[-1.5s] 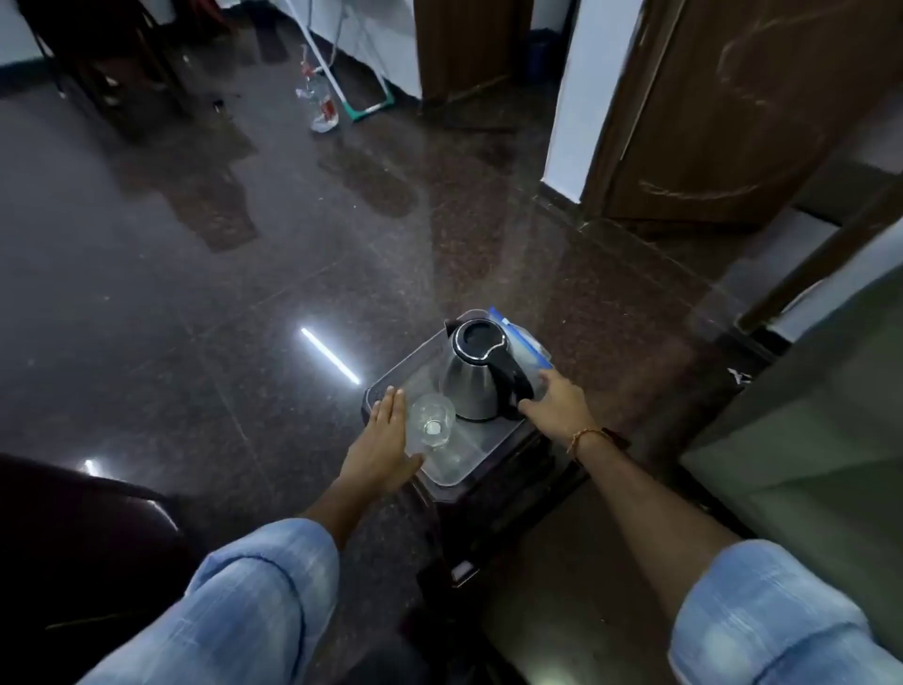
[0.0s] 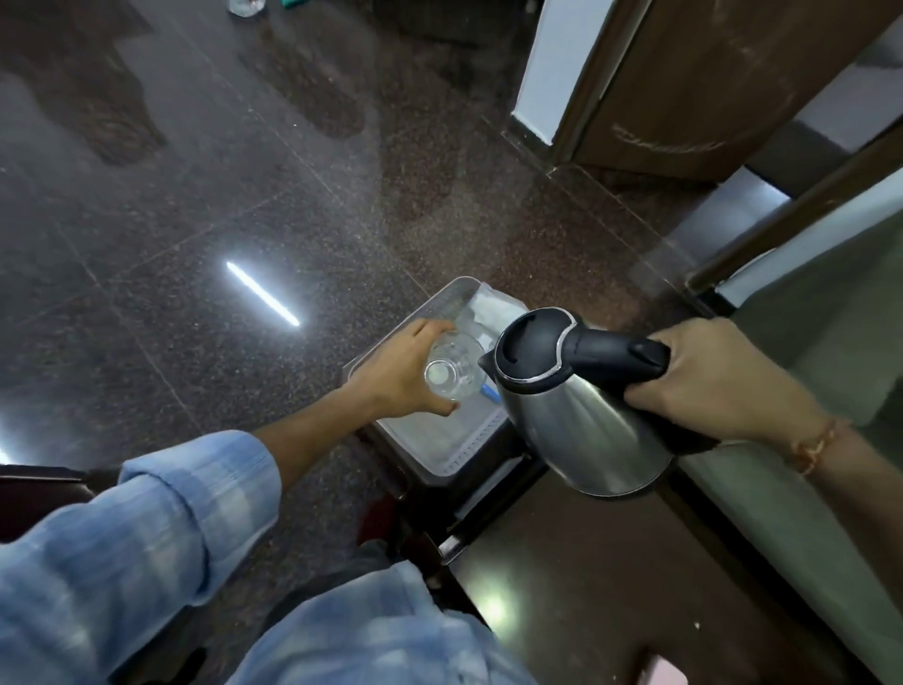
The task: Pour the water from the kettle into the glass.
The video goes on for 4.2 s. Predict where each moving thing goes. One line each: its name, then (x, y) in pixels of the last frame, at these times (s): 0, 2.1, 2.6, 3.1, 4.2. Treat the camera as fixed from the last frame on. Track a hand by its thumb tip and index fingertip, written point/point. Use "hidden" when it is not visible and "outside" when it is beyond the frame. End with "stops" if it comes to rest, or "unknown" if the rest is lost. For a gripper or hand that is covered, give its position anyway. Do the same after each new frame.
steel kettle with black handle: (578, 403) hidden hidden (550, 409) (439, 363)
clear drinking glass: (454, 366) (446, 383) (449, 376) (432, 360) (337, 366)
left hand: (456, 409)/(451, 329) (453, 430)/(441, 343) (456, 421)/(443, 337) (444, 405)/(427, 323) (356, 409)/(334, 330)

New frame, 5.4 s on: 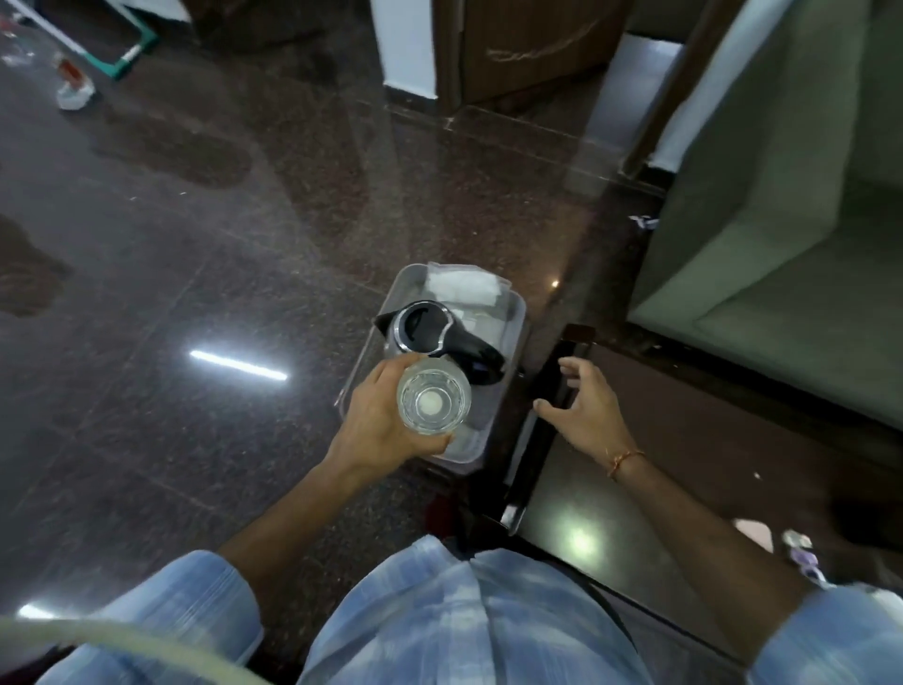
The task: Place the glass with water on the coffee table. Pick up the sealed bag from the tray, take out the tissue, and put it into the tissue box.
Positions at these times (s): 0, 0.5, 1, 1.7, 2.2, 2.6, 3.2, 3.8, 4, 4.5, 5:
clear drinking glass: (433, 397) (665, 437) (804, 478) (788, 479) (795, 481) stops
left hand: (451, 441)/(433, 361) (683, 488)/(693, 418) (827, 521)/(836, 466) (799, 511)/(809, 464) (830, 527)/(850, 458) (884, 548)/outside (761, 412)/(782, 350) (451, 284)/(435, 208) (406, 282)/(383, 217) (396, 296)/(384, 250) (383, 299)/(384, 263)
right hand: (533, 400)/(557, 363) (866, 537)/outside outside outside outside outside outside (563, 261)/(585, 223) (492, 243)/(509, 207) (471, 282)/(482, 251) (475, 265)/(471, 268)

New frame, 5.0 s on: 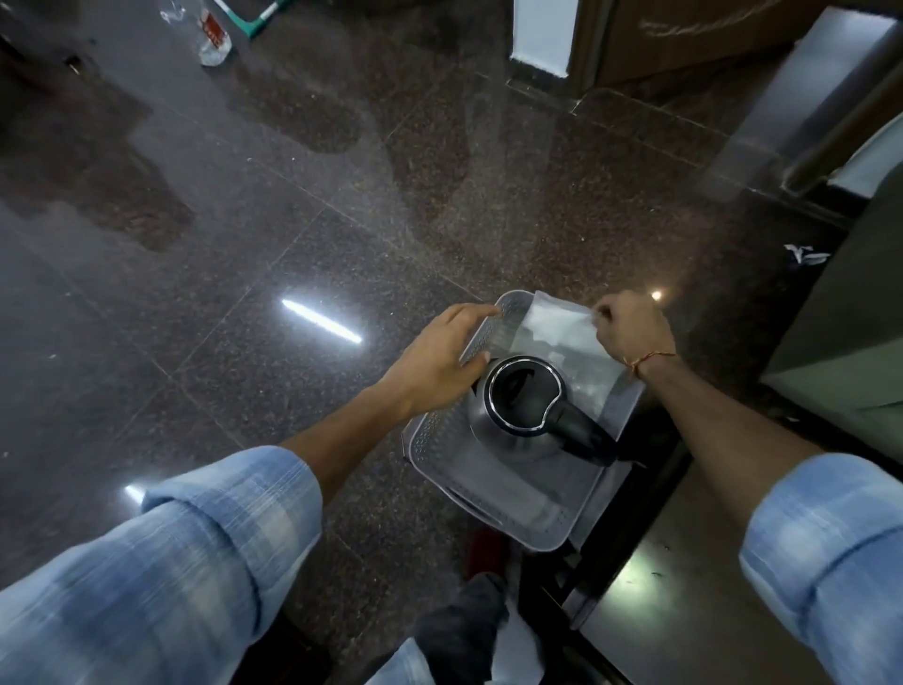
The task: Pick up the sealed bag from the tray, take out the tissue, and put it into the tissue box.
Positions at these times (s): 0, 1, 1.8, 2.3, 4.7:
clear zip bag with blue seal: (571, 346) outside outside outside outside
white tissue: (564, 329) outside hidden hidden outside
left hand: (485, 351)/(494, 306) outside outside unknown

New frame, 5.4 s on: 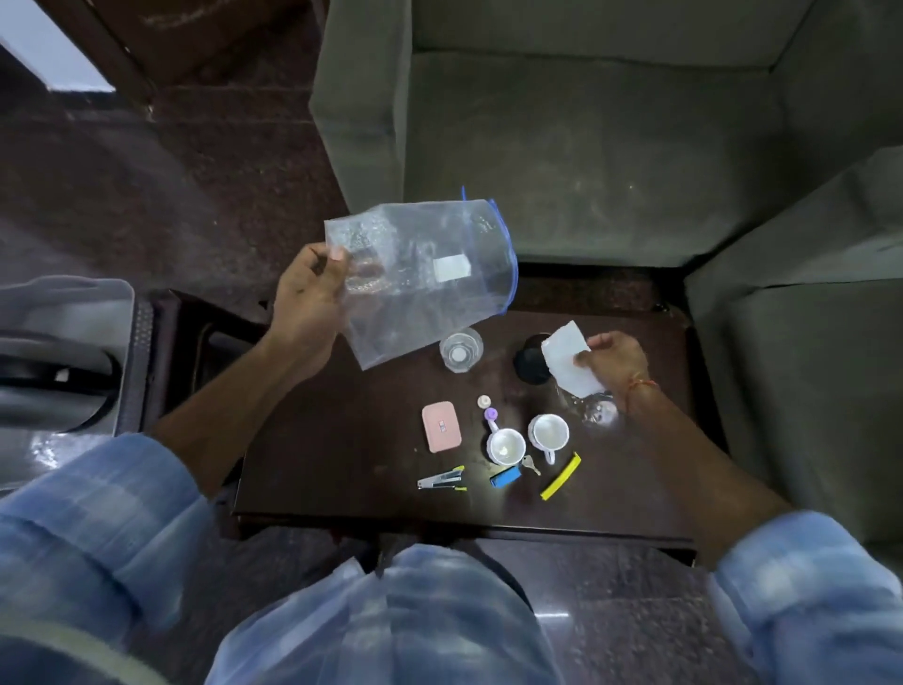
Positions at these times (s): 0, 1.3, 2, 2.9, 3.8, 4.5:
clear zip bag with blue seal: (420, 280) (408, 326) (468, 360) (496, 333) (676, 395) (630, 404)
white tissue: (570, 359) (551, 351) hidden hidden (552, 349) (552, 349)
left hand: (342, 248)/(352, 258) (321, 310)/(342, 316) (345, 337)/(398, 363) (388, 294)/(400, 240) (554, 358)/(560, 342) (579, 353)/(588, 347)
right hand: (575, 359)/(583, 350) (568, 350)/(576, 345) (493, 402)/(500, 371) (587, 371)/(608, 326) (682, 432)/(696, 424) (629, 439)/(632, 442)

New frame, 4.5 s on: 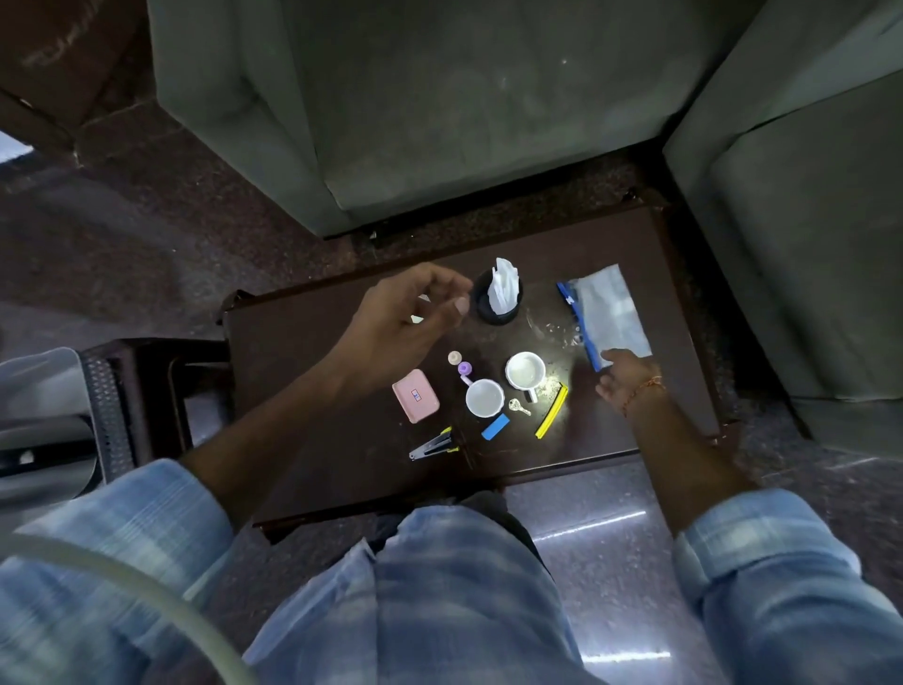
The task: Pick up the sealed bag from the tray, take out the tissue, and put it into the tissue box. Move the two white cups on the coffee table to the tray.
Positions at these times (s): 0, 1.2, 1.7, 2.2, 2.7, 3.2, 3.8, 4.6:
small white cup: (484, 398) (490, 395) (480, 391) (260, 375) outside outside outside outside
small white cup: (525, 371) (517, 370) (511, 368) (340, 347) outside outside (16, 388) (47, 385)
left hand: (462, 301)/(471, 290) (485, 421)/(490, 384) (463, 403)/(474, 368) (257, 404)/(242, 358) outside outside outside outside
right hand: (602, 356)/(608, 358) (512, 400)/(514, 349) (505, 390)/(516, 349) (337, 382)/(342, 327) outside outside (33, 392)/(5, 373) (14, 387)/outside

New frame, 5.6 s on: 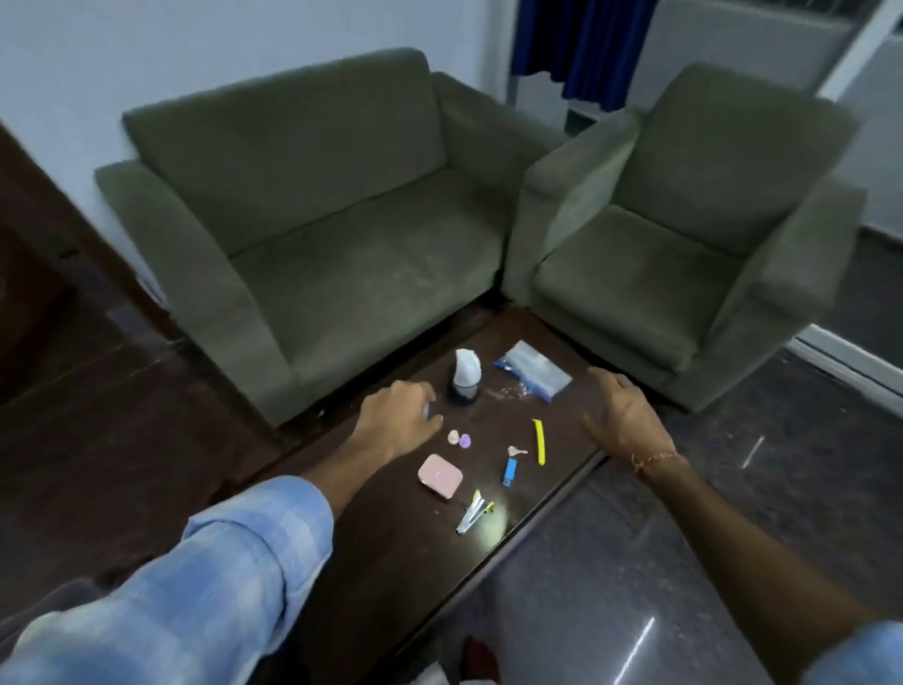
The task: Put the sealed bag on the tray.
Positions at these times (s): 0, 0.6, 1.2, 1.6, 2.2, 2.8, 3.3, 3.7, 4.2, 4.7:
clear zip bag with blue seal: (533, 370) (533, 370) (533, 370) (527, 373) (527, 347) (279, 480) outside outside outside (4, 635)
left hand: (438, 420)/(433, 406) (512, 352)/(506, 338) (525, 345)/(517, 337) (528, 344)/(518, 340) (504, 333)/(468, 320) (194, 510)/(212, 522) outside outside outside outside
right hand: (584, 422)/(595, 374) (598, 362)/(626, 354) (565, 365)/(577, 365) (556, 377)/(569, 370) (555, 329)/(560, 323) (307, 463)/(317, 425) outside outside (6, 592)/outside (26, 588)/(37, 589)

